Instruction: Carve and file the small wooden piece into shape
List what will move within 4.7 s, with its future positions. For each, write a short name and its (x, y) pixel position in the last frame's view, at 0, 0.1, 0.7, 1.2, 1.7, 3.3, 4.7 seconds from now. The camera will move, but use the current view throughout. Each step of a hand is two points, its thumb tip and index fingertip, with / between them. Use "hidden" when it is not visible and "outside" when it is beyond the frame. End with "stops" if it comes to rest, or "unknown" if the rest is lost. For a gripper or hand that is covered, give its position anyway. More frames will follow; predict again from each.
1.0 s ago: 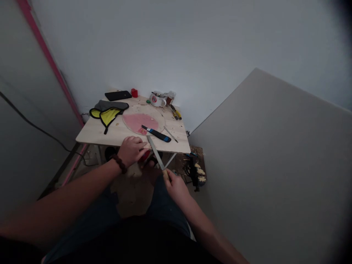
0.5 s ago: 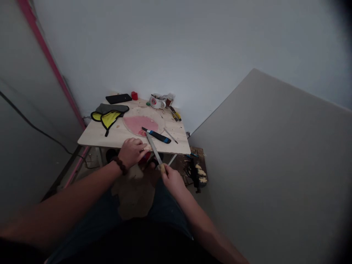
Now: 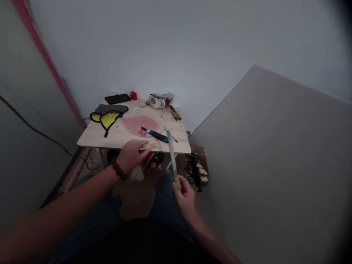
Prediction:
metal file with wooden handle: (182, 149) (188, 148) (201, 104) (213, 90) (217, 89) (140, 155) (181, 141)
small carved wooden piece: (149, 146) (156, 150) (164, 156) (163, 162) (162, 162) hidden (135, 149)
left hand: (149, 149)/(149, 144) (154, 153)/(154, 146) (172, 161)/(165, 167) (173, 177)/(169, 173) (167, 169)/(161, 187) unknown

